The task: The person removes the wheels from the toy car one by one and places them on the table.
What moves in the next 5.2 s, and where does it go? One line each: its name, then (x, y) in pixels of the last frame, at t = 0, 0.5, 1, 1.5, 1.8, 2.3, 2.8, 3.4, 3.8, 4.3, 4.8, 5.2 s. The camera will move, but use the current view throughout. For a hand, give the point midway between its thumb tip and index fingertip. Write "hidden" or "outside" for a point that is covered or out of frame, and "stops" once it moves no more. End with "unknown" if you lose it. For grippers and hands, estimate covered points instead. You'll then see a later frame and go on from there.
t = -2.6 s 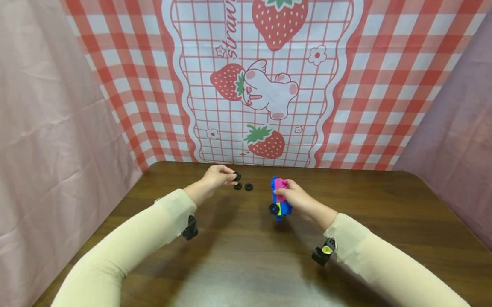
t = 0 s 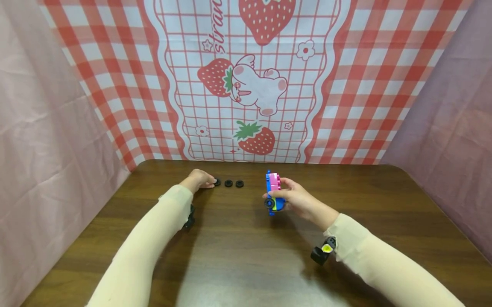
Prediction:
left hand: (220, 179) (220, 180) (220, 181) (218, 181) (216, 177) (226, 178) (242, 187) (266, 197) (271, 202) stops

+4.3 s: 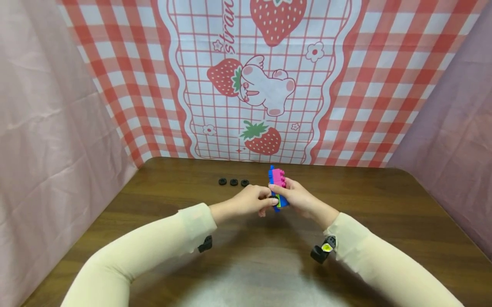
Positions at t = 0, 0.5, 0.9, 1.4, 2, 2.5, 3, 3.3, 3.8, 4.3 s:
pink and blue toy block car: (278, 186) (278, 185) (278, 184) (278, 183) (282, 180) (285, 180) (287, 183) (286, 184) (286, 186) (284, 187)
small black toy wheel: (274, 200) (274, 199) (274, 199) (274, 199) (274, 199) (267, 194) (255, 193) (244, 191) (224, 179) (212, 180)
left hand: (277, 203) (277, 203) (277, 203) (278, 203) (279, 200) (270, 195) (259, 191) (249, 188) (227, 176) (216, 178)
right hand: (275, 184) (276, 184) (277, 184) (278, 183) (281, 177) (286, 175) (289, 178) (288, 180) (286, 184) (285, 185)

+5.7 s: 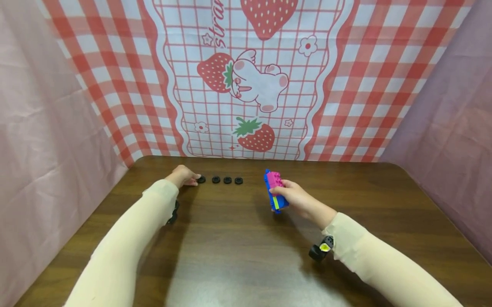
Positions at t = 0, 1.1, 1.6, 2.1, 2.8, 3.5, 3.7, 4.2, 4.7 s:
pink and blue toy block car: (275, 189) (268, 185) (270, 179) (267, 180) (270, 180) (258, 173) (252, 170) (238, 170) (225, 176)
left hand: (202, 175) (212, 177) (234, 175) (256, 172) (262, 176) (251, 172) (245, 171) (231, 168) (219, 173)
right hand: (275, 187) (269, 183) (270, 182) (269, 182) (275, 180) (273, 171) (268, 169) (256, 169) (245, 175)

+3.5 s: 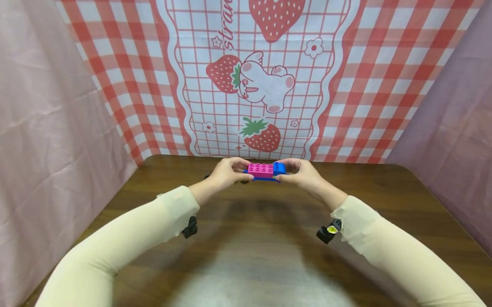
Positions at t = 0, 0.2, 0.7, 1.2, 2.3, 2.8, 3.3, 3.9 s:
pink and blue toy block car: (264, 171) (258, 169) (245, 168) (232, 174) (222, 193) stops
left hand: (257, 170) (251, 169) (238, 167) (226, 171) (216, 190) (216, 191) (216, 189) (225, 173)
right hand: (279, 170) (274, 168) (262, 168) (251, 174) (239, 191) (239, 193) (244, 188) (256, 173)

